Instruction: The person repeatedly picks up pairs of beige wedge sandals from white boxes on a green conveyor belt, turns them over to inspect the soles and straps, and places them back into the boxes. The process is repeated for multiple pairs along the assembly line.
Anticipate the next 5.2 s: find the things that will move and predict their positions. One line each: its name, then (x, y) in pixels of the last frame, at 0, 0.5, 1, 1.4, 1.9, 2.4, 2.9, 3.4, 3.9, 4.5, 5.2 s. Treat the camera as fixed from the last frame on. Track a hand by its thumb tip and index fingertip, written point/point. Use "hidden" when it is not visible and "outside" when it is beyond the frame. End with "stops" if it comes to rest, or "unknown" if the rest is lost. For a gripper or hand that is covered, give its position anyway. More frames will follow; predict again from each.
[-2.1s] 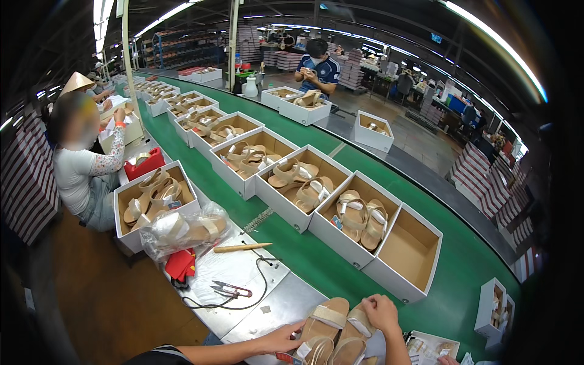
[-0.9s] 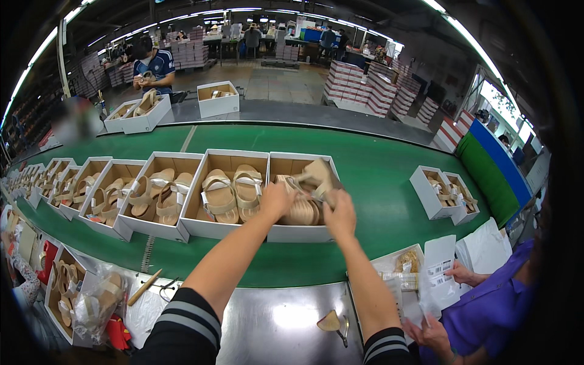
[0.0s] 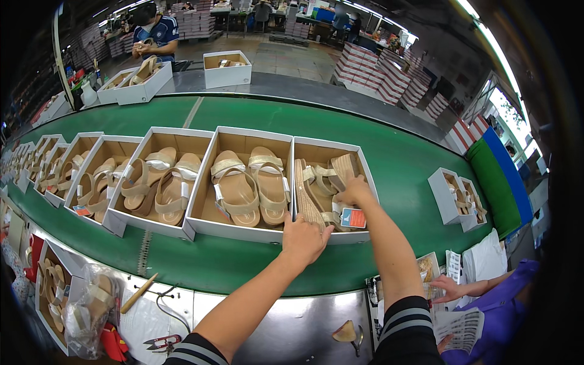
beige wedge sandal: (309, 194) (309, 194) (322, 153) (271, 91) (245, 71) (245, 71) (245, 71) (245, 71) (245, 71) hidden hidden
beige wedge sandal: (342, 180) (345, 192) (344, 151) (291, 92) (264, 73) (264, 73) (264, 73) (264, 73) (264, 73) hidden hidden
open white shoebox: (333, 190) (333, 190) (331, 149) (291, 97) (264, 83) stops
beige wedge sandal: (235, 188) (235, 188) (235, 188) (235, 188) (235, 188) (235, 188) (232, 186) (235, 166) (207, 358) (215, 354) (213, 351)
beige wedge sandal: (269, 184) (269, 184) (269, 184) (269, 184) (269, 184) (261, 173) (265, 169) (277, 142) (243, 340) (250, 360) (257, 363)
left hand: (330, 229)/(311, 234) (328, 230)/(314, 231) (312, 268)/(310, 260) (315, 279)/(313, 271) (303, 287)/(303, 277) outside outside outside outside outside/(209, 355) outside
right hand: (336, 201)/(352, 169) (368, 219)/(386, 213) (354, 171)/(353, 170) (309, 126)/(305, 130) (250, 200)/(261, 172) (266, 193)/(262, 167) (276, 180)/(280, 174) (291, 146)/(296, 135) (279, 348)/(282, 337) outside/(282, 346) outside/(301, 349)

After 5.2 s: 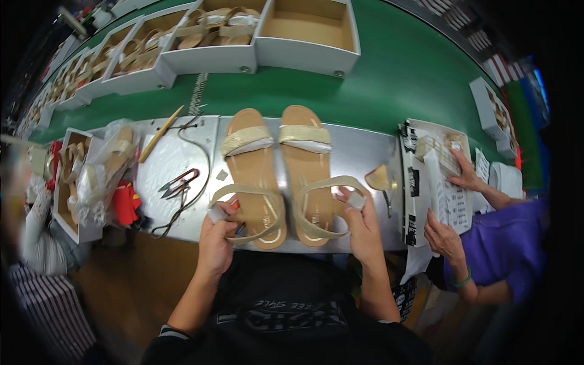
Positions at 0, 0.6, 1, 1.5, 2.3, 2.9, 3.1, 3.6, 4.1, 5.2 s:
beige wedge sandal: (254, 178) (237, 182) (250, 184) (240, 149) (280, 123) (159, 189) (160, 214) (155, 207) (180, 177) (286, 133)
beige wedge sandal: (308, 175) (299, 157) stops
left hand: (232, 224)/(235, 208) (234, 248)/(230, 217) (233, 239)/(231, 225) (230, 253)/(224, 238) (282, 293)/(263, 263) (233, 218)/(222, 183) (235, 228)/(201, 172) (229, 234)/(191, 172) (209, 208)/(220, 173) (158, 168)/(156, 168)
right hand: (349, 206)/(350, 183) (291, 224)/(290, 186) (297, 233)/(281, 198) (280, 233)/(293, 169) (299, 207)/(306, 158) (271, 230)/(276, 214) (272, 228)/(279, 212) (279, 230)/(277, 219) (295, 295)/(295, 216) (309, 191)/(321, 152)

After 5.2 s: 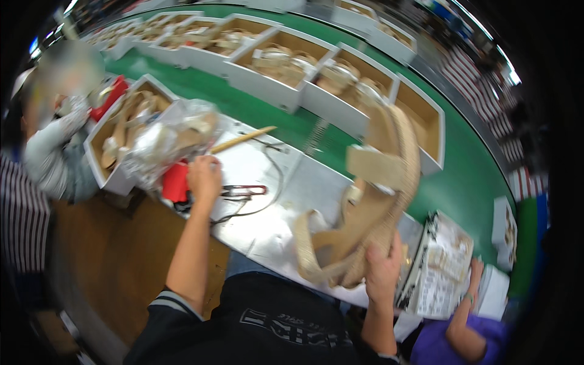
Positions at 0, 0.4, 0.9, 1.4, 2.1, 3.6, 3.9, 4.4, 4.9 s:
beige wedge sandal: (370, 196) (361, 196) (344, 196) (328, 207) (315, 215) (315, 215) (315, 215) (329, 226) (347, 236)
beige wedge sandal: (373, 215) (373, 215) (373, 215) (373, 215) (387, 251) (377, 241) (391, 250) (394, 250) (389, 257)
left hand: (217, 165)/(215, 164) (323, 252)/(331, 243) (319, 251)/(324, 233) (314, 221)/(317, 207) (367, 255)/(356, 222) (369, 289)/(385, 238) (272, 180)/(268, 169) (309, 218)/(308, 196) (310, 237)/(309, 188)
right hand: (369, 243)/(380, 218) (361, 236)/(374, 212) (348, 242)/(372, 214) (367, 247)/(382, 218) (390, 279)/(396, 257) (382, 260)/(365, 244) (391, 260)/(363, 245) (397, 264)/(370, 249) (383, 280)/(395, 248)

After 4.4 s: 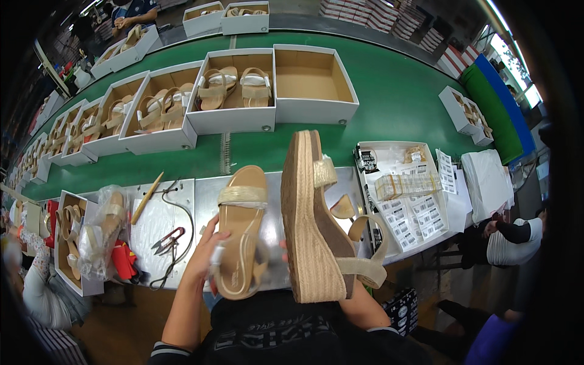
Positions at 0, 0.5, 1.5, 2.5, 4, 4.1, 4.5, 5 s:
beige wedge sandal: (240, 231) (231, 239) (230, 206) (300, 224) (343, 55) (344, 61) (347, 77) (346, 69)
beige wedge sandal: (315, 217) (312, 227) (308, 218) (337, 82) (339, 98) (339, 98) (339, 98) (323, 75)
open white shoebox: (313, 85) (313, 85) (313, 85) (313, 85) (313, 85) (313, 85) (313, 85) (336, 71)
left hand: (226, 232)/(221, 212) (214, 254)/(198, 212) (217, 213)/(248, 202) (289, 285)/(271, 243) (252, 214)/(246, 203) (255, 214)/(249, 203) (255, 211)/(249, 201) (254, 210)/(249, 196)
right hand: (335, 226)/(292, 229) (321, 251)/(323, 211) (322, 226)/(316, 221) (346, 94)/(357, 84) (335, 54)/(358, 49) (333, 59)/(355, 54) (338, 101)/(340, 103) (338, 92)/(334, 95)

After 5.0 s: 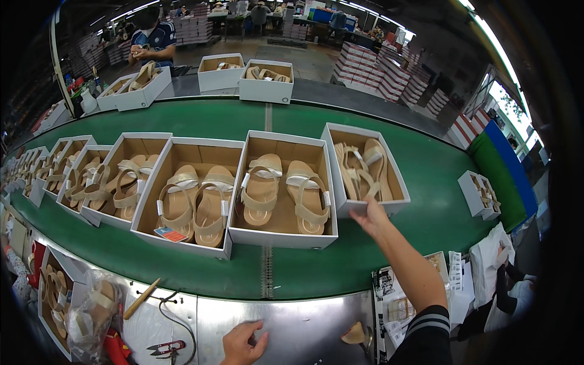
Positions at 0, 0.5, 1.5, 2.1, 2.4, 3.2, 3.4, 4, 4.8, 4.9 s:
beige wedge sandal: (377, 170) (329, 99) (326, 90) stops
beige wedge sandal: (350, 172) (309, 99) (305, 89) stops
open white shoebox: (365, 170) (321, 105) stops
beige wedge sandal: (261, 189) (261, 189) (277, 186) (242, 355) (252, 361) outside outside outside outside outside
beige wedge sandal: (308, 196) (308, 196) (315, 192) (293, 344) (289, 359) outside outside outside (301, 356) (302, 361)
left hand: (266, 333)/(262, 319) (264, 339)/(258, 328) (268, 330)/(261, 320) (239, 349)/(239, 327) outside outside outside outside outside/(207, 364) outside
right hand: (365, 196)/(359, 198) (334, 130)/(323, 135) (303, 164)/(303, 155) (307, 337)/(301, 318) outside/(290, 362) outside outside outside outside/(330, 348) outside/(333, 353)

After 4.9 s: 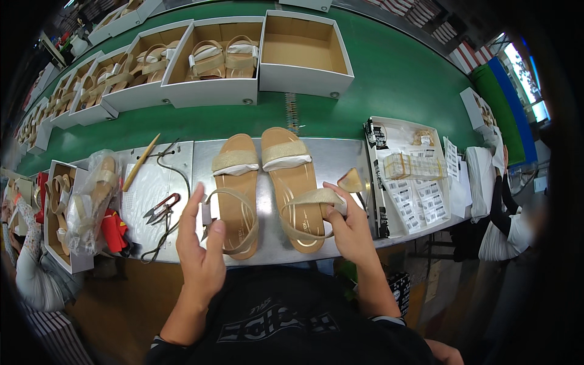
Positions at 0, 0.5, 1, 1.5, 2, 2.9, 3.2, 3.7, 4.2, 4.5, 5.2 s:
beige wedge sandal: (235, 195) (235, 195) (235, 195) (246, 195) (245, 210) (223, 204) (233, 200) (199, 178) (253, 170) (253, 176) (246, 201)
beige wedge sandal: (294, 189) (298, 170) (317, 189) (354, 203) (338, 206) (315, 205) (308, 202) (396, 164) (317, 160) (311, 167) (335, 197)
left hand: (223, 225)/(205, 189) (285, 233)/(263, 173) (295, 268)/(291, 206) (238, 203)/(215, 180) (230, 216)/(265, 205) (205, 229)/(202, 194) (223, 225)/(210, 186) (204, 203)/(166, 181) (226, 197)/(248, 174) (230, 204)/(251, 182) (242, 231)/(216, 179)
right hand: (331, 209)/(326, 186) (339, 215)/(344, 179) (341, 200)/(303, 198) (362, 200)/(320, 198) (346, 212)/(302, 215) (348, 206)/(338, 180) (333, 212)/(336, 178) (392, 203)/(412, 183) (334, 187)/(307, 173) (329, 195)/(303, 181) (319, 218)/(351, 175)

